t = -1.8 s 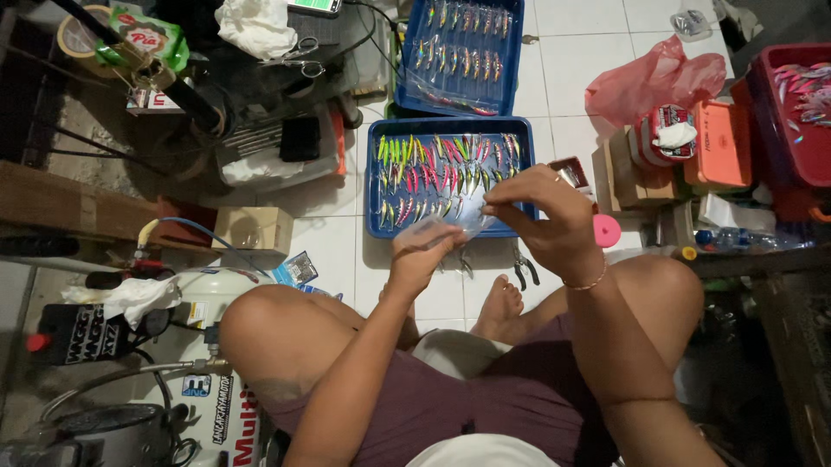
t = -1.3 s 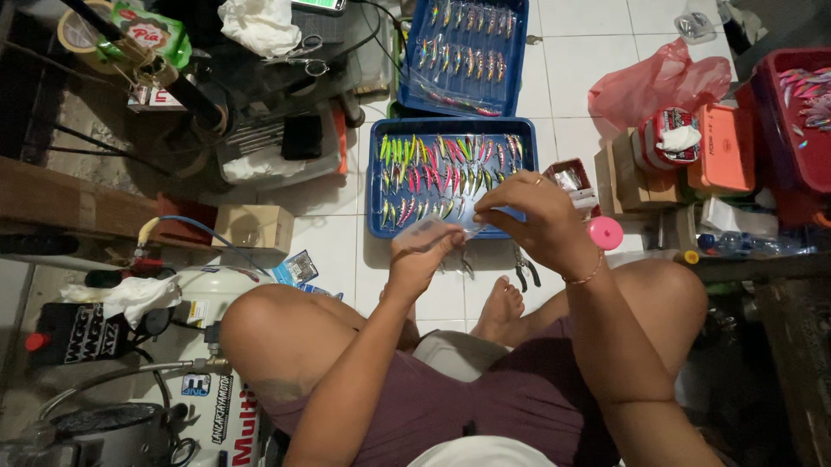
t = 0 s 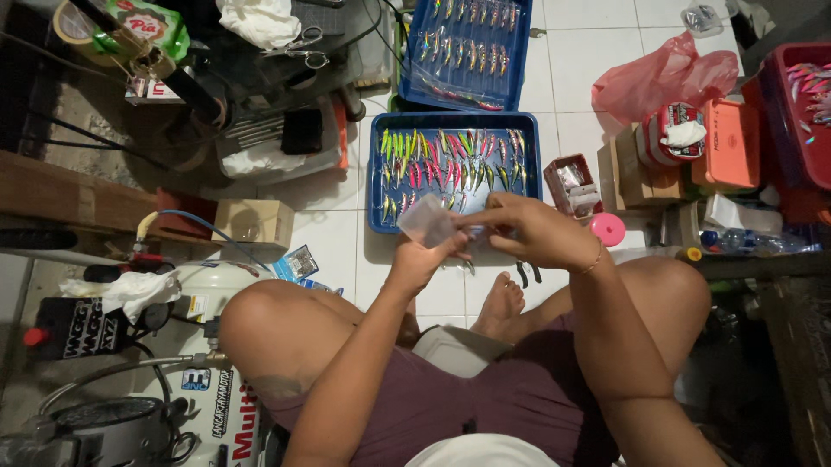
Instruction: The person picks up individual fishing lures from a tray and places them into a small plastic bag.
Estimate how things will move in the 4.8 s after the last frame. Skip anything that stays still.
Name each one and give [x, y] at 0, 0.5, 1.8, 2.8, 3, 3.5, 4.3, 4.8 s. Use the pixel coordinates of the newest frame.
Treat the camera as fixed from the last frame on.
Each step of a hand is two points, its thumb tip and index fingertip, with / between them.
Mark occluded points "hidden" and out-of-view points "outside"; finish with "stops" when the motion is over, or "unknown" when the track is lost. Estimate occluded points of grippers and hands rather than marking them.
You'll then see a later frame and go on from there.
stack of small clear plastic bags: [426, 221] [364, 204] [350, 206] [402, 213] [416, 223] [418, 228] [410, 215] [414, 214]
small fishing lure: [473, 233] [458, 207] [452, 260] stops
small fishing lure: hidden hidden [482, 198] [484, 148] [484, 199] [474, 213] [462, 222] [462, 222]
left hand: [460, 253]/[453, 239] [382, 199]/[390, 191] [376, 188]/[376, 185] [438, 211]/[430, 208] [461, 224]/[454, 219] [461, 224]/[457, 221] [440, 219]/[450, 222] [443, 220]/[447, 220]
right hand: [489, 237]/[459, 224] [471, 222]/[458, 209] [490, 199]/[495, 197] [495, 136]/[503, 128] [487, 184]/[490, 177] [480, 198]/[477, 194] [480, 219]/[470, 204] [479, 220]/[471, 208]

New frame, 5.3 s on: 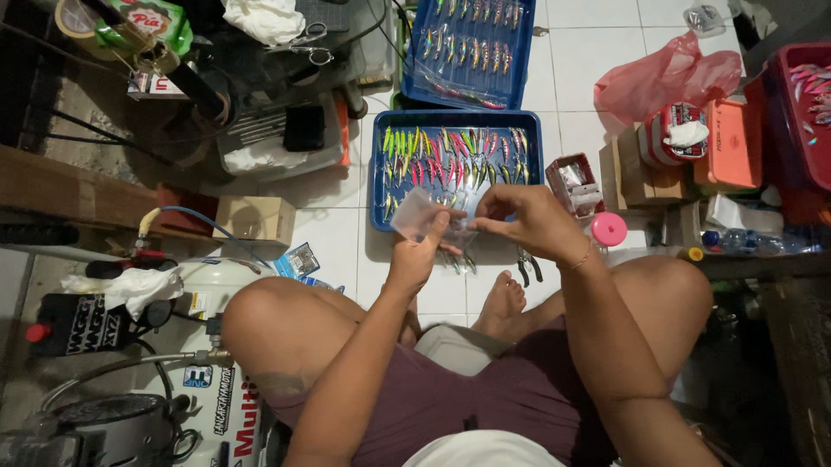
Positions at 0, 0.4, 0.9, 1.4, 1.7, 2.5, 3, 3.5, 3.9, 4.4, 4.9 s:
stack of small clear plastic bags: [417, 214] [414, 212] [409, 209] [420, 213] [412, 213] [353, 201] [356, 199] [358, 197] [345, 201] [324, 199] [345, 202]
small fishing lure: [466, 227] [467, 224] [467, 220] [473, 225] [473, 223] [426, 262] [417, 255] stops
left hand: [445, 215]/[450, 216] [442, 219]/[446, 215] [450, 211]/[446, 213] [455, 225]/[453, 234] [452, 212]/[449, 219] [381, 192]/[385, 187] [383, 193]/[388, 185] [387, 192]/[392, 184] [371, 190]/[378, 184] [348, 184]/[359, 176] [374, 186]/[377, 181]
right hand: [476, 226]/[477, 218] [478, 220]/[472, 209] [481, 216]/[474, 199] [477, 228]/[465, 209] [480, 218]/[462, 202] [430, 264]/[426, 256] [481, 260]/[489, 256] [476, 261]/[485, 259] [433, 277]/[426, 261] [420, 218]/[421, 217] [463, 195]/[469, 195]

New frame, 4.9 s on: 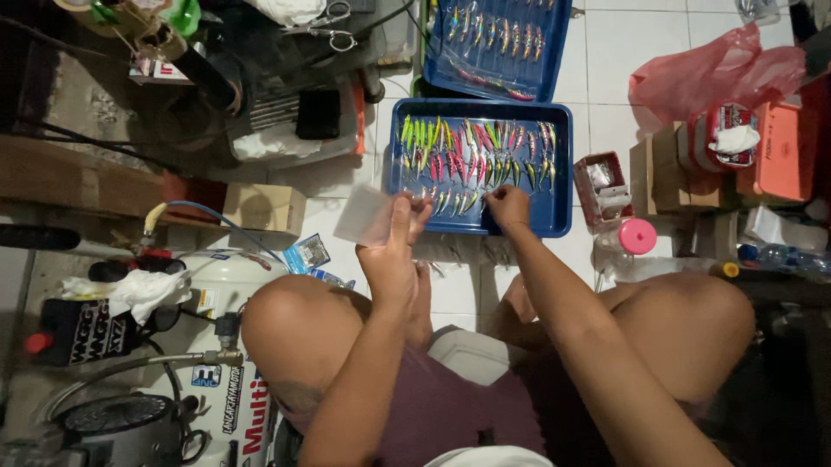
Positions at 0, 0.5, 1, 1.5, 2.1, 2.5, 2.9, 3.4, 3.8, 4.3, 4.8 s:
stack of small clear plastic bags: [369, 217] [372, 214] [368, 219] [440, 235] [454, 248] [452, 248] [452, 246] [449, 246] [447, 233] [461, 238] [374, 209]
small fishing lure: [486, 200] [499, 204] [512, 194] [581, 258] [591, 286] [594, 281] [588, 309] [576, 319] [555, 345] [550, 339] [479, 261]
left hand: [402, 201]/[404, 194] [401, 202]/[405, 196] [411, 204]/[406, 202] [492, 240]/[482, 233] [503, 249]/[499, 243] [498, 247]/[494, 243] [494, 245]/[491, 237] [496, 249]/[492, 240] [481, 245]/[483, 247] [497, 263]/[486, 249] [387, 203]/[405, 198]
right hand: [485, 195]/[491, 195] [499, 204]/[504, 204] [505, 185]/[506, 178] [545, 204]/[549, 183] [543, 220]/[546, 200] [554, 219]/[558, 199] [541, 233]/[537, 213] [538, 237]/[530, 219] [528, 256]/[519, 241] [527, 265]/[502, 250] [481, 245]/[465, 231]

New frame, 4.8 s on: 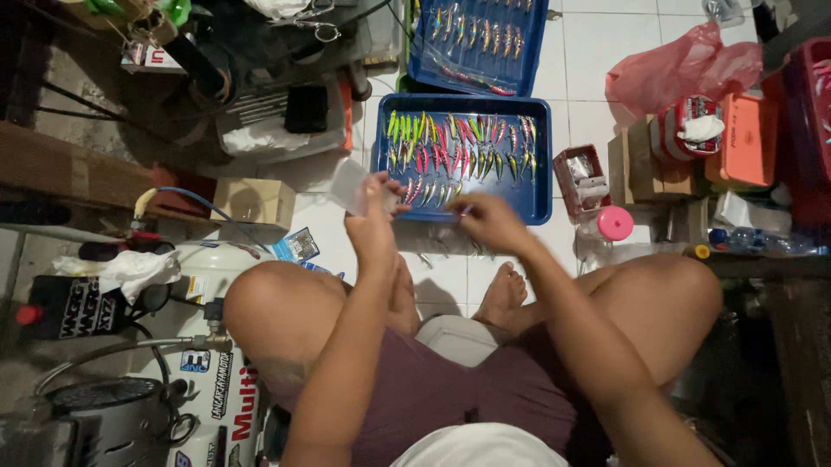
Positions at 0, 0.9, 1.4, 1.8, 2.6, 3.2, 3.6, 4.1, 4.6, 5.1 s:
small fishing lure: [448, 218] [419, 231] [421, 225] [424, 218] stops
small fishing lure: [456, 192] [456, 192] [456, 192] [456, 192] [456, 192] [463, 193] [471, 193] [468, 190] [471, 194] [471, 182]
left hand: [368, 181]/[385, 177] [373, 180]/[385, 176] [373, 181]/[379, 176] [384, 176]/[388, 173] [384, 175]/[397, 174] [385, 176]/[398, 174] [386, 176]/[402, 176] [387, 176]/[402, 176] [389, 177]/[405, 175] [393, 180]/[404, 175]
right hand: [460, 225]/[445, 212] [431, 255]/[423, 245] [399, 231]/[409, 219] [462, 186]/[471, 189] [462, 185]/[472, 190] [469, 186]/[473, 190] [471, 186]/[473, 188] [466, 189]/[473, 190] [469, 184]/[472, 188] [468, 177]/[473, 177]

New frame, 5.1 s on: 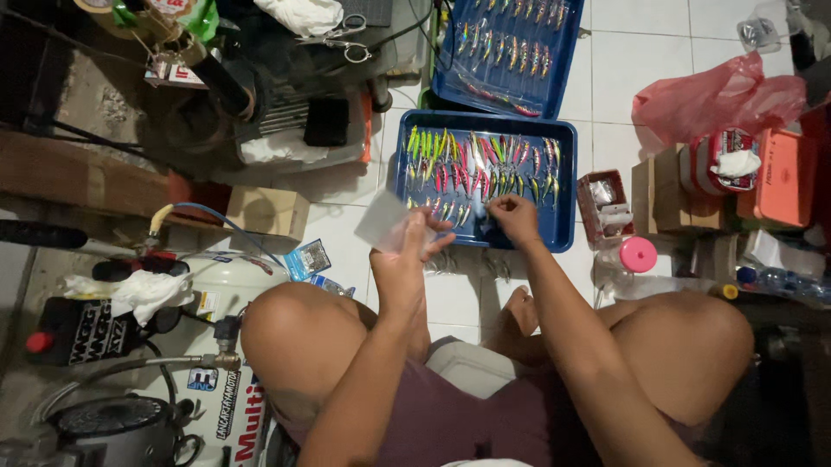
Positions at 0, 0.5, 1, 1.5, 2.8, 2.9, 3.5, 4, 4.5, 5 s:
stack of small clear plastic bags: [387, 222] [434, 237] [464, 267] [462, 259] [409, 224] [406, 225] [377, 231] [379, 224] [384, 224] [409, 225]
small fishing lure: [490, 208] [536, 186] [557, 267] [546, 265] [489, 277] [488, 276] hidden hidden hidden hidden
small fishing lure: [465, 214] [465, 214] [465, 214] [465, 214] [465, 214] [465, 214] [465, 214] [465, 214] [488, 214] [485, 208]
left hand: [416, 218]/[428, 213] [469, 237]/[466, 233] [505, 269]/[504, 263] [501, 263]/[496, 256] [433, 225]/[441, 217] [433, 225]/[439, 214] [409, 220]/[416, 214] [402, 216]/[419, 209] [418, 217]/[425, 213] [448, 222]/[446, 218]
right hand: [487, 203]/[492, 202] [539, 188]/[546, 169] [564, 267]/[568, 248] [554, 268]/[551, 255] [488, 288]/[492, 293] [490, 282]/[492, 284] [463, 258]/[467, 259] [469, 212]/[479, 217] [495, 209]/[498, 210] [480, 212]/[482, 211]

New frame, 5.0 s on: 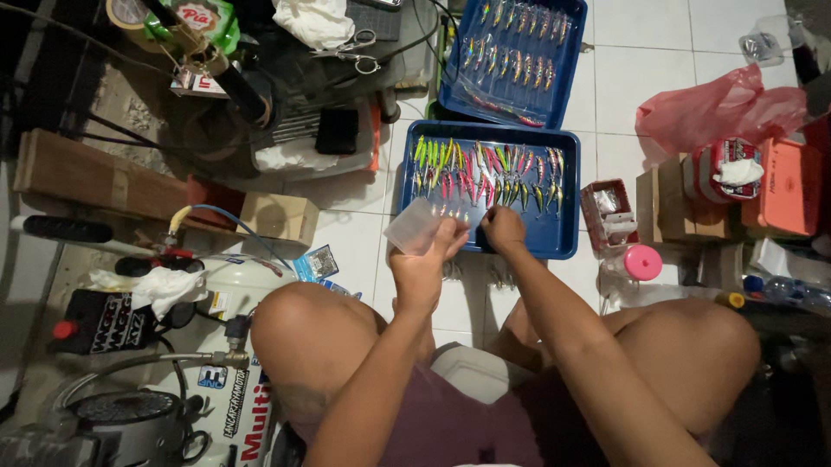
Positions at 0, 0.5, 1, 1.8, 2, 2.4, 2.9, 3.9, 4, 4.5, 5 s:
stack of small clear plastic bags: [414, 226] [437, 236] [461, 258] [459, 257] [459, 255] [461, 260] [456, 250] hidden hidden hidden [391, 221]
small fishing lure: [490, 215] [535, 201] hidden hidden hidden hidden hidden [462, 287] [450, 280] [437, 253] hidden
left hand: [452, 223]/[450, 220] [479, 237]/[469, 233] [506, 264]/[500, 257] [502, 264]/[505, 263] [496, 261]/[500, 258] [495, 267]/[499, 266] [499, 267]/[495, 265] [412, 248]/[438, 251] [407, 245]/[435, 252] [426, 228]/[457, 260] [442, 217]/[442, 210]
right hand: [484, 219]/[486, 218] [514, 174]/[524, 166] [552, 250]/[555, 244] [539, 252]/[532, 242] [538, 252]/[531, 241] [537, 276]/[530, 258] [535, 274]/[522, 253] [464, 279]/[450, 274] [454, 277]/[445, 274] [447, 225]/[446, 222] [471, 211]/[471, 215]

